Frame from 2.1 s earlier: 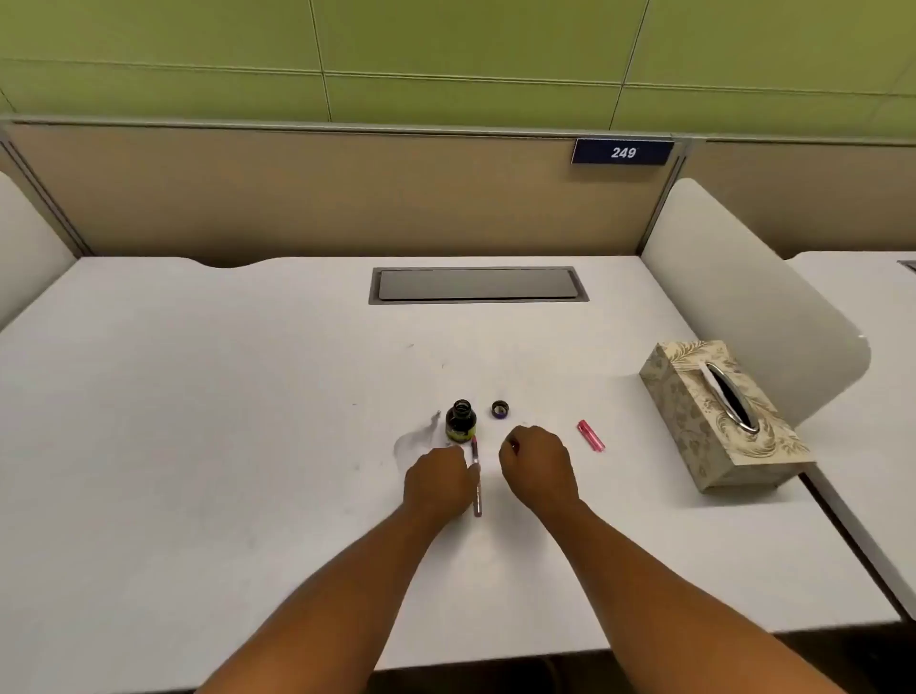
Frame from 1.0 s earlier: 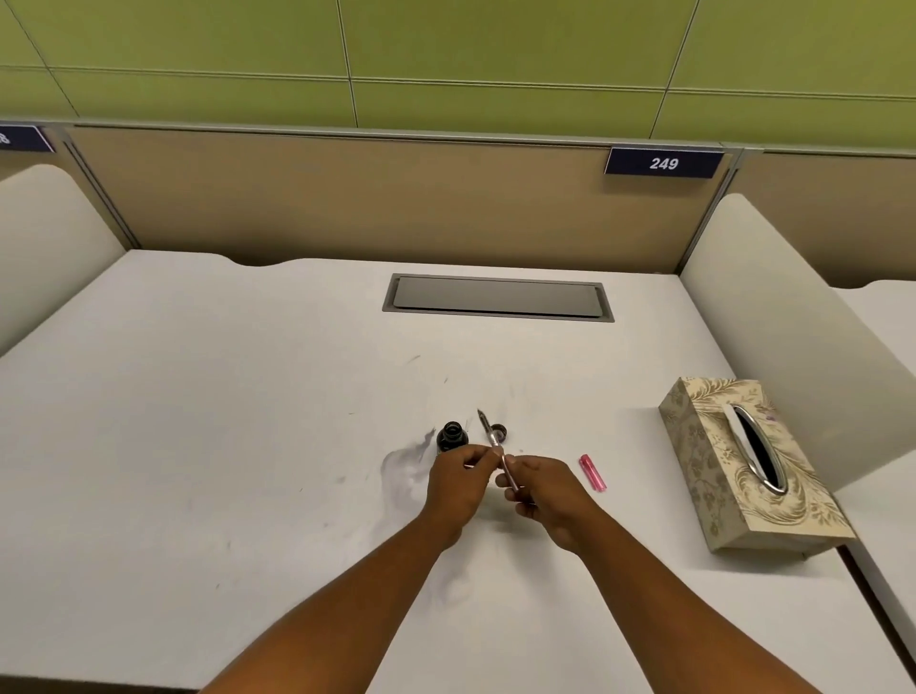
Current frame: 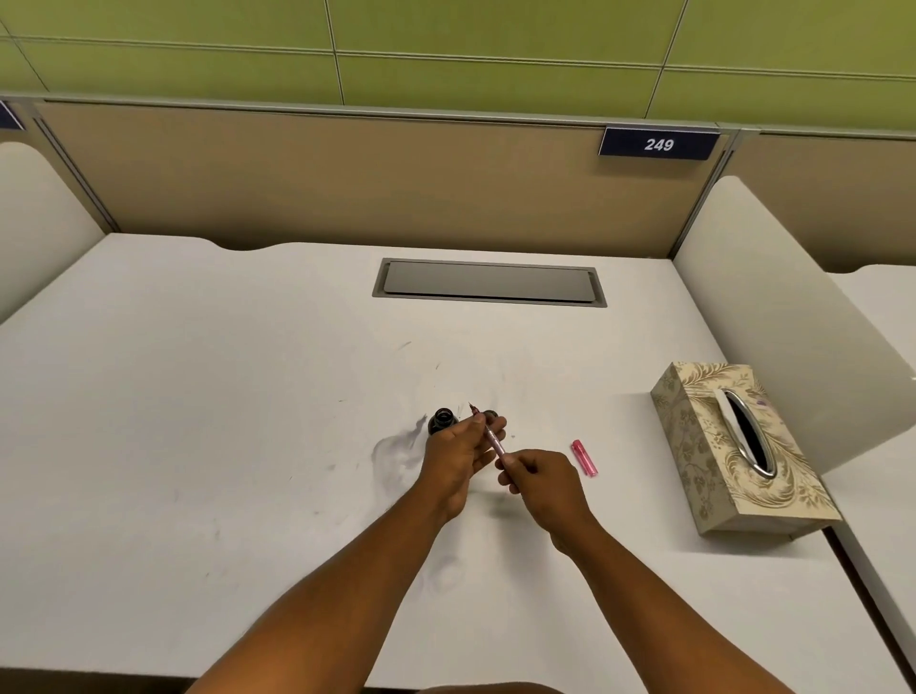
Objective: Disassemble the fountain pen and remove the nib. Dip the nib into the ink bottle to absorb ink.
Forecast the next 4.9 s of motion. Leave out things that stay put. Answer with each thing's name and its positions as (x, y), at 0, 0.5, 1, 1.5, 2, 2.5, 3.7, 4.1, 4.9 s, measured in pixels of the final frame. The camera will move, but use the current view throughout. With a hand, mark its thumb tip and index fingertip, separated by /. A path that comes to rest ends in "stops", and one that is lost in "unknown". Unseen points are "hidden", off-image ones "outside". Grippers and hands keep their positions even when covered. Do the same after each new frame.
pen nib section with red-tipped converter: (484, 426) (480, 426) (480, 428) (483, 437) (481, 437) (479, 439) (466, 448) (466, 455) (469, 457)
metallic pen barrel: (502, 458) (503, 459) (502, 456) (512, 477) (506, 471) (508, 479) (502, 499) (517, 474) (522, 482)
left hand: (481, 421)/(494, 421) (479, 417)/(490, 422) (477, 418)/(491, 422) (481, 426)/(494, 428) (480, 429)/(493, 430) (475, 428)/(487, 430) (448, 421)/(458, 421) (450, 427)/(462, 426) (457, 429)/(469, 432)
right hand: (505, 457)/(497, 470) (510, 448)/(496, 470) (496, 459)/(501, 457) (505, 452)/(493, 469) (495, 470)/(496, 472) (495, 454)/(485, 475) (506, 508)/(504, 516) (517, 482)/(518, 483) (519, 482)/(530, 483)

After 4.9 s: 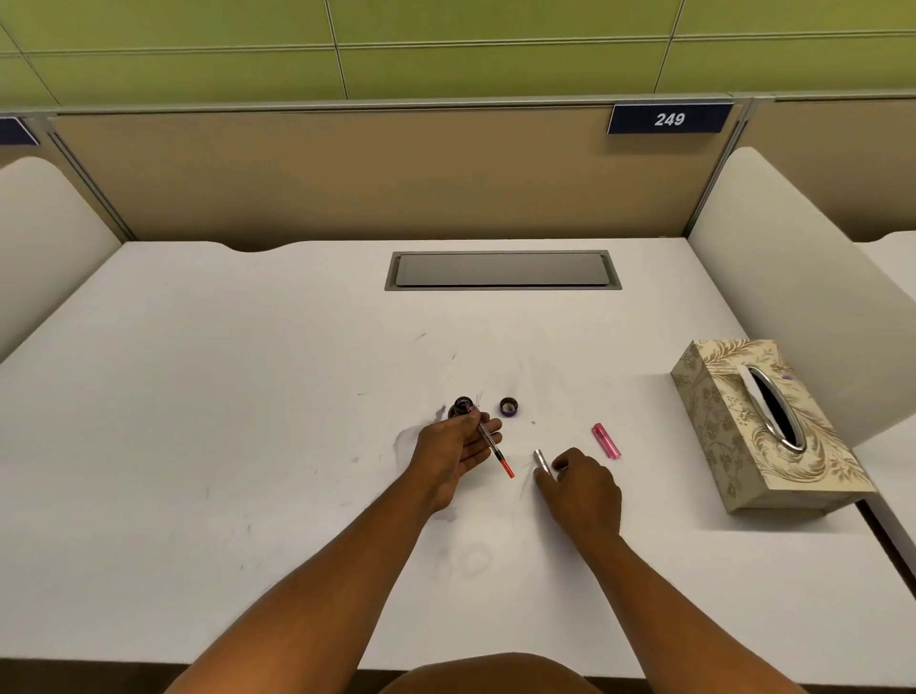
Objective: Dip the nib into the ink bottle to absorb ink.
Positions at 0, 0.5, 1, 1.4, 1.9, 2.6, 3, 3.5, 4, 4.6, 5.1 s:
pen nib section with red-tipped converter: (491, 444) (488, 450) (488, 449) (485, 448) (483, 448) (500, 401) (487, 393) (484, 393) (465, 386) stops
left hand: (477, 416)/(490, 419) (473, 421)/(487, 424) (476, 422)/(489, 426) (471, 421)/(486, 424) (468, 420)/(483, 424) (462, 399)/(477, 416) (435, 396)/(443, 394) (442, 400)/(451, 385) (457, 397)/(469, 384) (466, 384)/(474, 377) (464, 386)/(473, 378)
right hand: (541, 467)/(553, 468) (539, 465)/(554, 466) (538, 467)/(554, 466) (534, 467)/(555, 465) (529, 466)/(555, 465) (522, 413)/(516, 424) (515, 397)/(512, 409) (511, 383)/(506, 385) (478, 367)/(480, 379) (473, 365)/(466, 369) (480, 368)/(465, 364)

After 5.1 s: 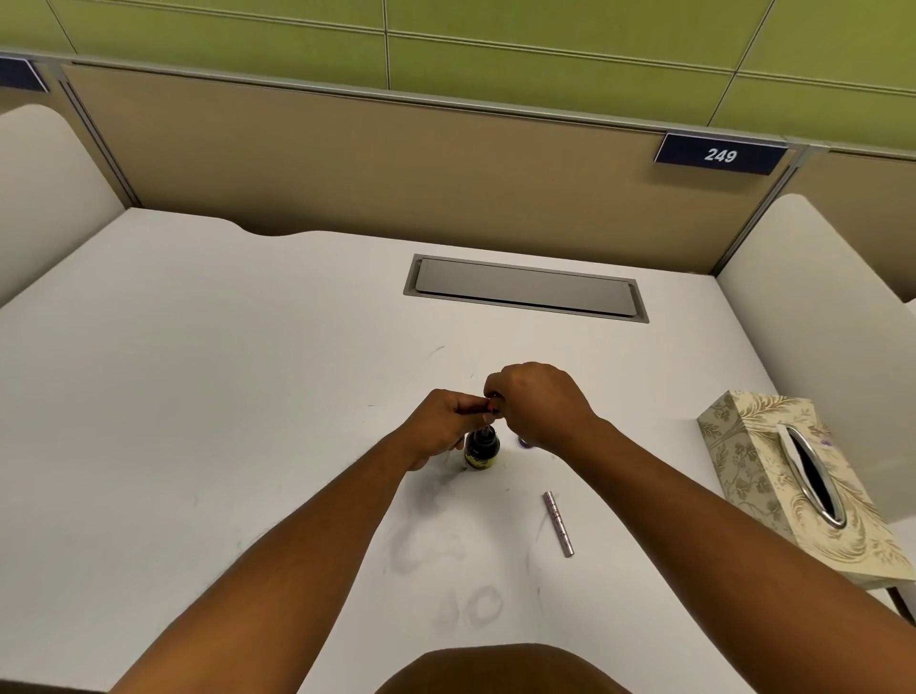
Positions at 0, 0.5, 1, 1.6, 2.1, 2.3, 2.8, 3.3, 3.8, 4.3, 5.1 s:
right hand: (511, 398)/(494, 391) (504, 391)/(492, 387) (496, 384)/(494, 385) (503, 392)/(500, 393) (501, 391)/(498, 392) (506, 400)/(482, 389) (498, 391)/(487, 379) (494, 389)/(499, 392) (497, 389)/(499, 394) (501, 393)/(501, 397) (503, 396)/(497, 396)

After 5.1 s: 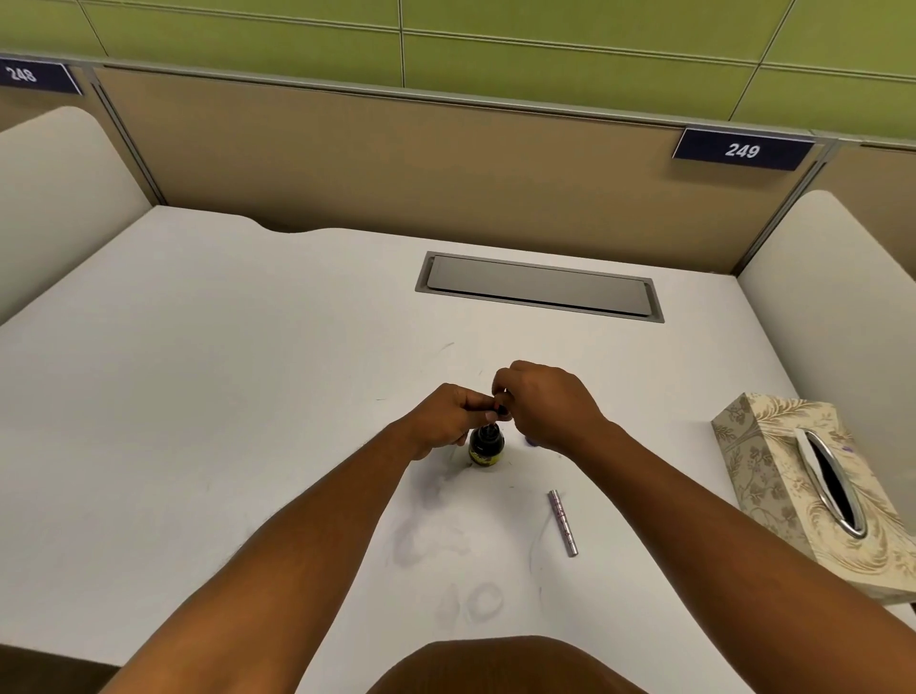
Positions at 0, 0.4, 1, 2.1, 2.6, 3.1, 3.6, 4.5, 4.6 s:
pen nib section with red-tipped converter: (492, 418) (492, 417) (492, 417) (511, 410) (516, 423) (524, 420) (538, 412) (561, 437) (564, 438)
left hand: (491, 414)/(504, 409) (491, 415)/(502, 409) (489, 414)/(501, 406) (450, 396)/(459, 391) (429, 418)/(438, 414) (442, 442)/(452, 439) (524, 430)/(532, 427) (549, 427)/(563, 431) (553, 426)/(566, 430)
right hand: (508, 392)/(502, 392) (505, 394)/(496, 393) (502, 390)/(503, 394) (545, 391)/(536, 390) (551, 410)/(545, 405) (569, 421)/(563, 414) (568, 450)/(565, 446) (610, 477)/(601, 468) (641, 478)/(633, 469)

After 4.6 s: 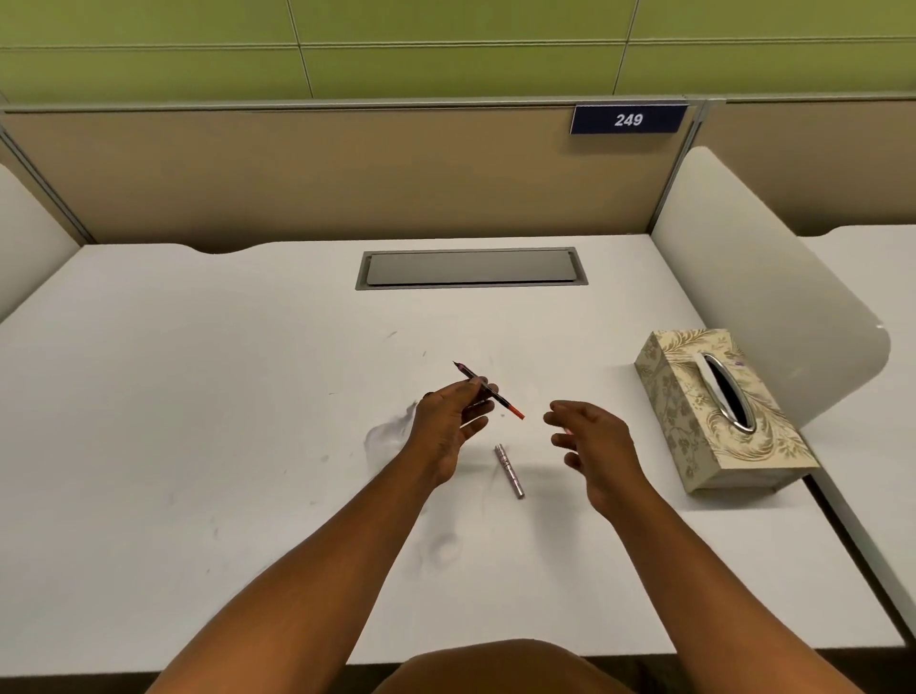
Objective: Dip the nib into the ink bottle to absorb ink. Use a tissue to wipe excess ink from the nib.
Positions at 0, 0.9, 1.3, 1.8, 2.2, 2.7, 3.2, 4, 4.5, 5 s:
pen nib section with red-tipped converter: (490, 391) (556, 399) (557, 400) (565, 393) (530, 384) (489, 384) (475, 399) (447, 413) (447, 421) (447, 436)
white tissue: (708, 376) (708, 376) (718, 376) (641, 342) (552, 355) (500, 385) (485, 360) (444, 369) (453, 378) (463, 398)
left hand: (478, 382)/(490, 384) (547, 385)/(555, 391) (548, 387)/(558, 393) (559, 379)/(570, 386) (522, 371)/(535, 374) (479, 371)/(497, 371) (472, 381)/(486, 388) (447, 391)/(457, 396) (449, 399)/(460, 406) (457, 415)/(458, 425)
right hand: (557, 412)/(551, 406) (713, 388)/(706, 386) (731, 375)/(722, 381) (670, 308)/(660, 305) (565, 346)/(553, 331) (505, 382)/(500, 382) (487, 351)/(478, 345) (454, 365)/(437, 359) (447, 368)/(444, 379) (450, 384)/(459, 394)

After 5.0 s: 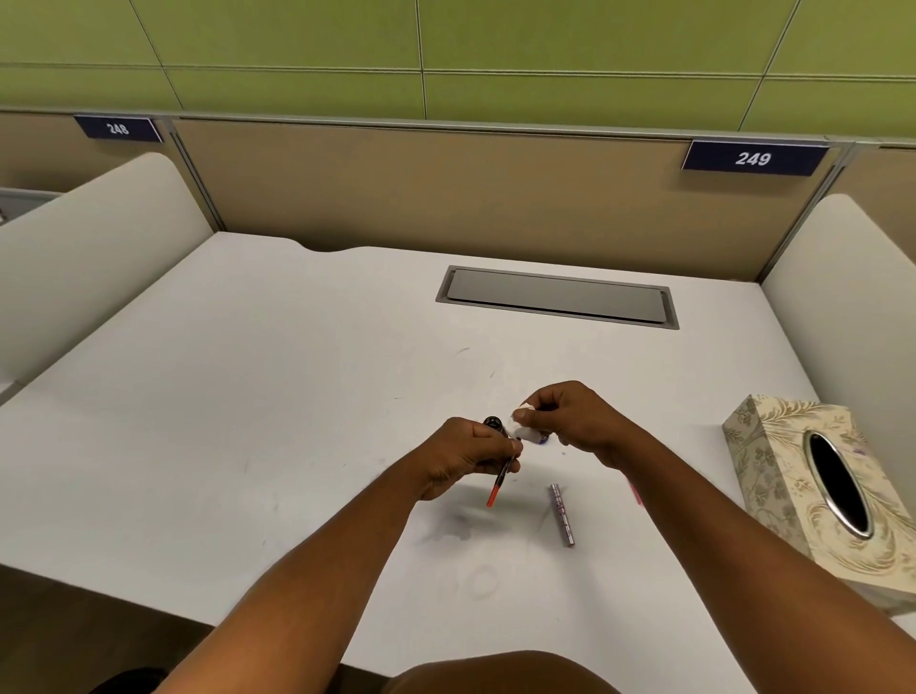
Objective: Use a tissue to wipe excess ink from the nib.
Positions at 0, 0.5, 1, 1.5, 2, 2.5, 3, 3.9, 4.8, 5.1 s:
pen nib section with red-tipped converter: (504, 467) (512, 455) (511, 457) (499, 465) (504, 474) (521, 465) (517, 483) (523, 476) (534, 493) (529, 478)
white tissue: (527, 431) (545, 407) (532, 421) (519, 422) (518, 437) (529, 424) (541, 448) (534, 439) (551, 459) (541, 443)
left hand: (517, 447)/(517, 457) (517, 441)/(523, 448) (514, 440)/(522, 448) (504, 447)/(514, 455) (513, 458)/(511, 465) (522, 442)/(538, 447) (531, 471)/(523, 473) (529, 451)/(541, 458) (544, 473)/(541, 482) (535, 454)/(548, 460)
right hand: (515, 414)/(522, 425) (544, 392)/(539, 404) (530, 403)/(523, 408) (528, 418)/(511, 414) (511, 425)/(514, 435) (522, 415)/(523, 420) (533, 438)/(530, 449) (534, 430)/(530, 432) (545, 449)/(559, 458) (537, 434)/(536, 440)

